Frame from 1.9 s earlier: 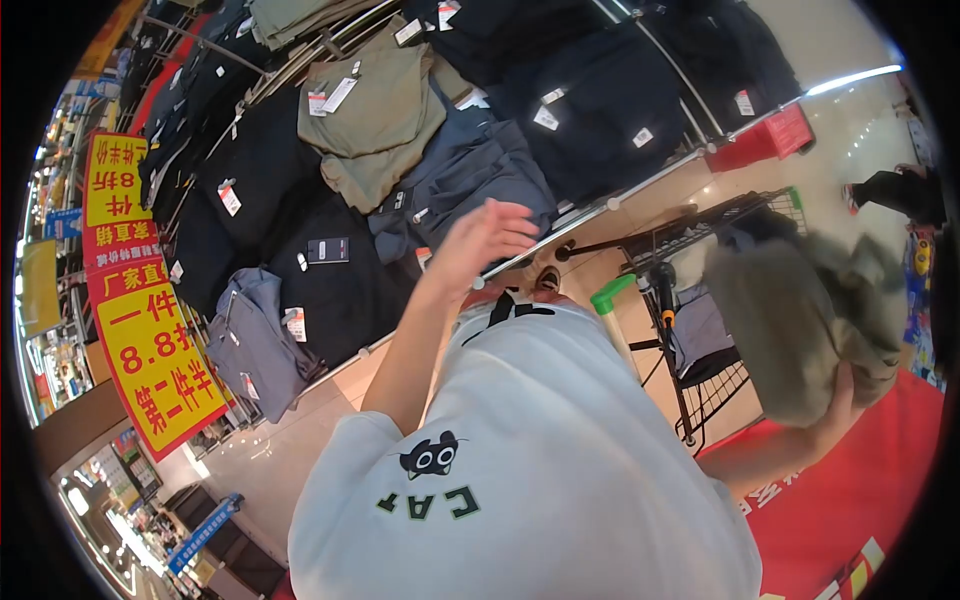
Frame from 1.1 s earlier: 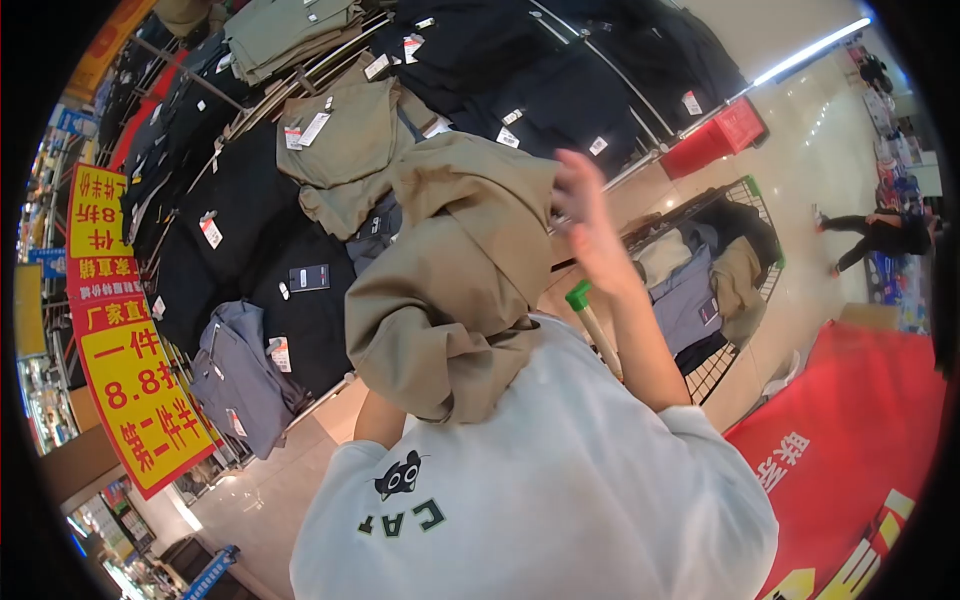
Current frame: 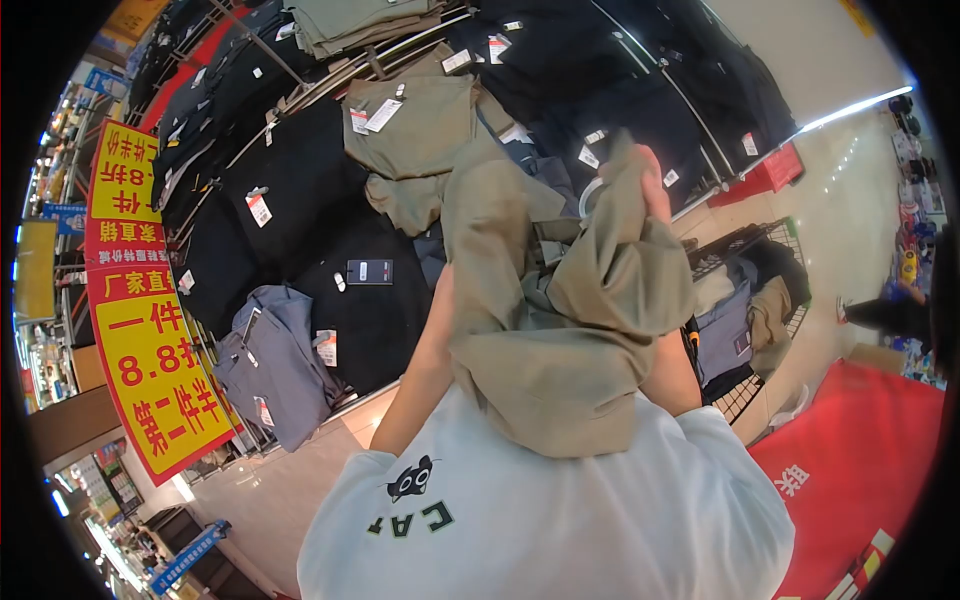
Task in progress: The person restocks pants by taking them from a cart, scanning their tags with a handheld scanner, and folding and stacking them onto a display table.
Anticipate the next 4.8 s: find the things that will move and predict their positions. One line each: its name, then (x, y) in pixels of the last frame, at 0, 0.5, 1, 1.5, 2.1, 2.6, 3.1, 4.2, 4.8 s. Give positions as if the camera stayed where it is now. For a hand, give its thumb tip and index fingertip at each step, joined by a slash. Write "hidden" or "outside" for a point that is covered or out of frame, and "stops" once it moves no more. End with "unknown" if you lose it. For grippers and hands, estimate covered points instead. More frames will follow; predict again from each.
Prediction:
khaki pants: (562, 307) (513, 280) (486, 229) (466, 247) (488, 247) (481, 260) (481, 256) (478, 234) (478, 234)
khaki pants: (408, 127) (408, 127) (408, 127) (408, 127) (408, 127) (408, 127) (408, 127) (411, 107) (403, 97)
left hand: (477, 263)/(496, 248) (468, 227)/(483, 218) (445, 209)/(430, 173) (396, 222)/(394, 210) (416, 260)/(396, 240) (427, 248)/(417, 232) (406, 234)/(407, 241) (384, 176)/(382, 181) (387, 180)/(386, 184)
right hand: (650, 170)/(625, 149) (518, 188)/(505, 171) (484, 197)/(489, 170) (509, 229)/(503, 216) (517, 314)/(528, 296) (518, 318)/(529, 299) (517, 237)/(527, 251) (437, 85)/(435, 71) (420, 108)/(411, 104)

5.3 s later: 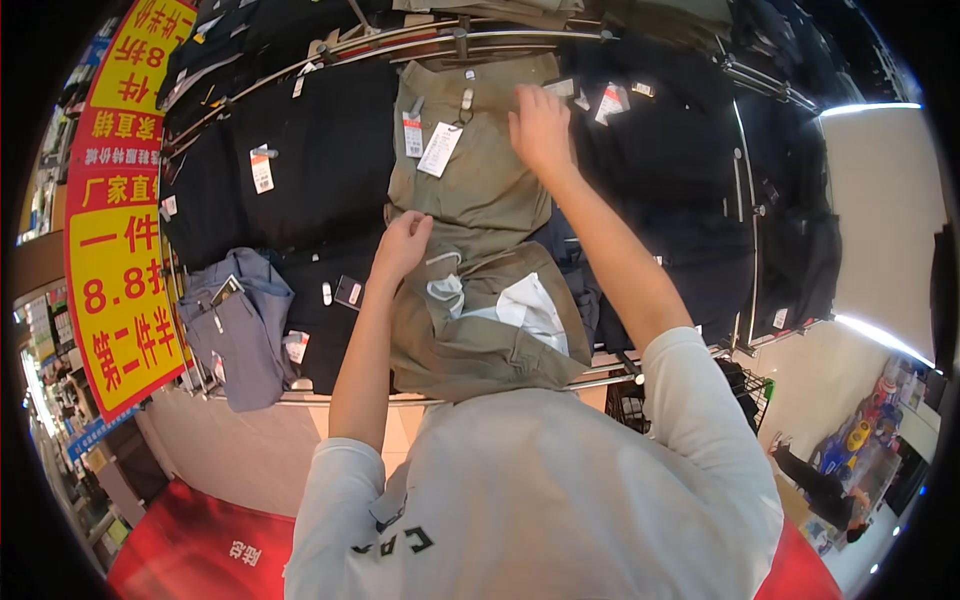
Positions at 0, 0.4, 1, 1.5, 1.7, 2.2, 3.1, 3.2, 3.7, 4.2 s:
khaki pants: (485, 327) (487, 338) (499, 372) (493, 437) (502, 426) (509, 448) (497, 556) (496, 418) (495, 443) (493, 339)
khaki pants: (473, 150) (483, 247) stops
left hand: (429, 223)/(423, 221) (453, 318)/(428, 284) (442, 335)/(445, 318) (327, 425)/(316, 412) (358, 401)/(338, 382) (522, 391)/(544, 356) unknown
right hand: (510, 120)/(516, 104) (535, 333)/(567, 297) (557, 372)/(565, 361) (686, 347)/(691, 345) (635, 371)/(647, 359) (579, 382)/(610, 369) (868, 413)/(866, 400) (731, 345)/(720, 327) (674, 437)/(682, 406) (601, 304)/(588, 304)

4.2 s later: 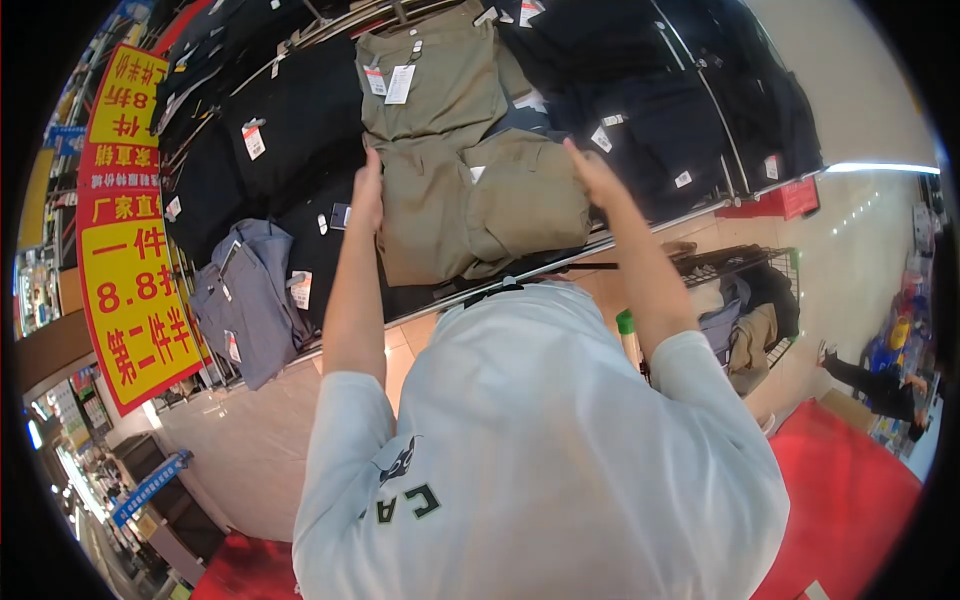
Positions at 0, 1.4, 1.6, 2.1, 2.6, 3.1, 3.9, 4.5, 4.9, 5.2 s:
khaki pants: (477, 206) (475, 147) (492, 116) (450, 70) (498, 50) (454, 167) (487, 186) (465, 188) stops
left hand: (376, 150)/(387, 162) (544, 108)/(533, 70) (518, 149)/(446, 96) (487, 115)/(458, 99) (169, 197)/(158, 195) (277, 287)/(259, 270) (218, 295)/(212, 284) (188, 274)/(197, 271) (207, 256)/(200, 258) (348, 264)/(373, 276)
right hand: (566, 140)/(561, 158) (518, 60)/(504, 59) (525, 36)/(510, 38) unknown

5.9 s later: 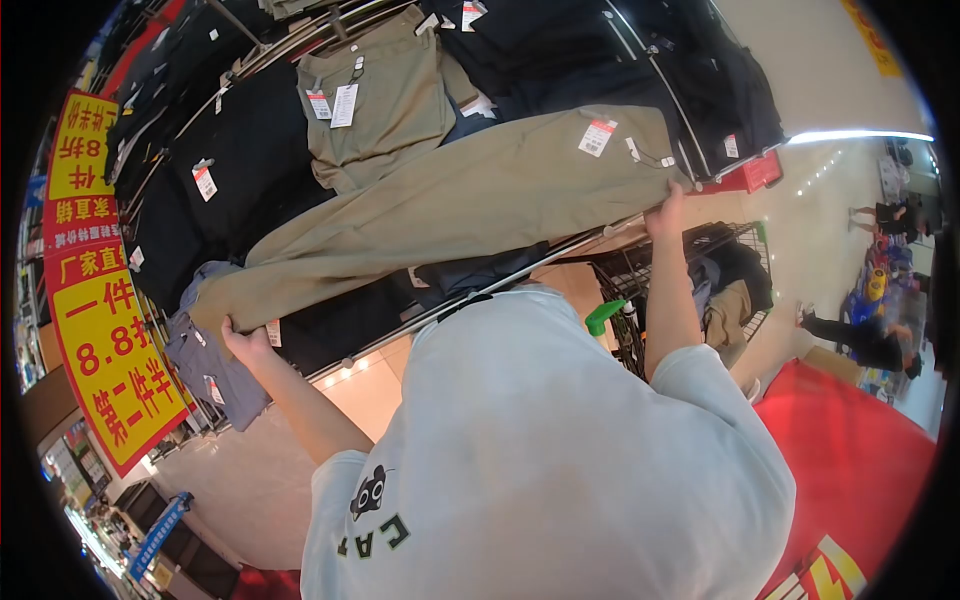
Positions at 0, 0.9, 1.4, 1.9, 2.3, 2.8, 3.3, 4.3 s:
khaki pants: (442, 207) (423, 213) (396, 187) (272, 199) (351, 211) (422, 240) (346, 262) (437, 206)
left hand: (227, 316)/(230, 302) (541, 202)/(471, 132) (385, 163)/(356, 142) (142, 289)/(145, 235) (130, 386)/(128, 355) (250, 333)/(255, 320) (151, 361)/(142, 367) (524, 214)/(523, 170)
right hand: (670, 179)/(656, 169) (579, 141)/(563, 120) (418, 253)/(412, 200) (352, 180)/(333, 179) (578, 78)/(581, 61) (586, 134)/(573, 123) (564, 143)/(537, 129) (561, 188)/(530, 176)

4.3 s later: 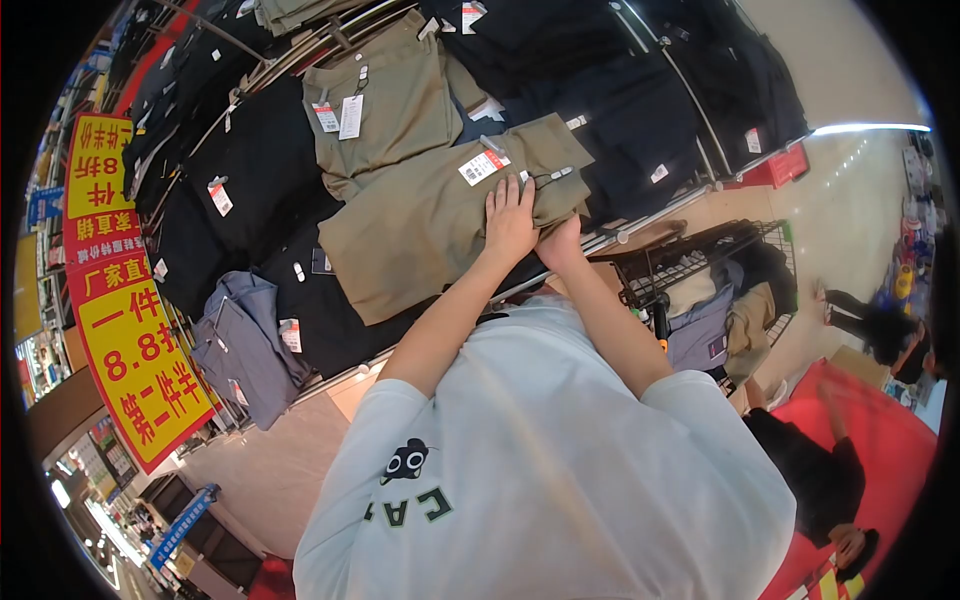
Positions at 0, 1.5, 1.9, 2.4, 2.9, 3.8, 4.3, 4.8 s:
black handheld barcode scanner: (660, 312) (704, 302) (541, 210) (525, 212) (729, 285) (664, 304) stops
left hand: (534, 222)/(529, 178) (494, 185)/(491, 188) (494, 192)/(494, 193) (493, 192)/(493, 193) (489, 190)/(490, 193) (351, 253)/(348, 252) (367, 249)/(363, 247) (369, 232)/(395, 221)
right hand: (570, 195)/(538, 183) (687, 315)/(687, 315) (543, 241)/(544, 232) (522, 239)/(528, 232) (720, 288)/(714, 285) (662, 303)/(678, 308) (505, 235)/(532, 190) (479, 272)/(471, 209)

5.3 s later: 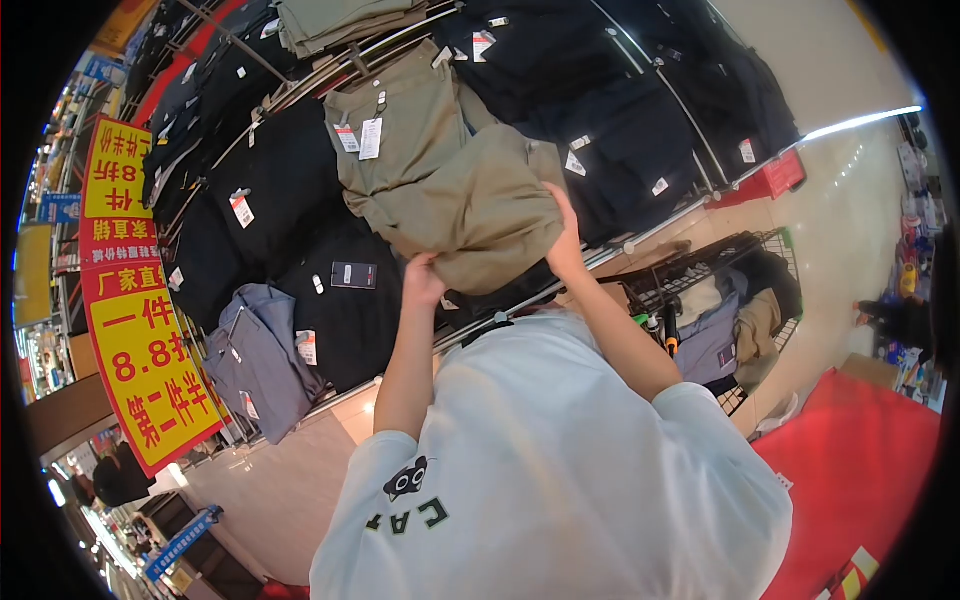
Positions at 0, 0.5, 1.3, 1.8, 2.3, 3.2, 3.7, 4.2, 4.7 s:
khaki pants: (480, 207) (457, 219) (406, 120) (401, 130) stops
shopping cart with green handle: (713, 312) (713, 312) (713, 312) (713, 312) (713, 312) (697, 393) (654, 427) (585, 455) (567, 459)
left hand: (435, 246)/(445, 231) (420, 221)/(439, 198) (368, 149)/(393, 138) (407, 155)/(412, 152) (420, 260)/(427, 280) (454, 413)/(456, 432) (408, 436)/(412, 454) (362, 442)/(365, 459) (373, 441)/(377, 457)
right hand: (525, 219)/(533, 188) (508, 264)/(470, 243) (437, 133)/(410, 129) (458, 111)/(431, 96) (657, 230)/(656, 229) (619, 388)/(630, 386) (576, 428)/(588, 428) (505, 460)/(520, 460) (457, 473)/(472, 467)

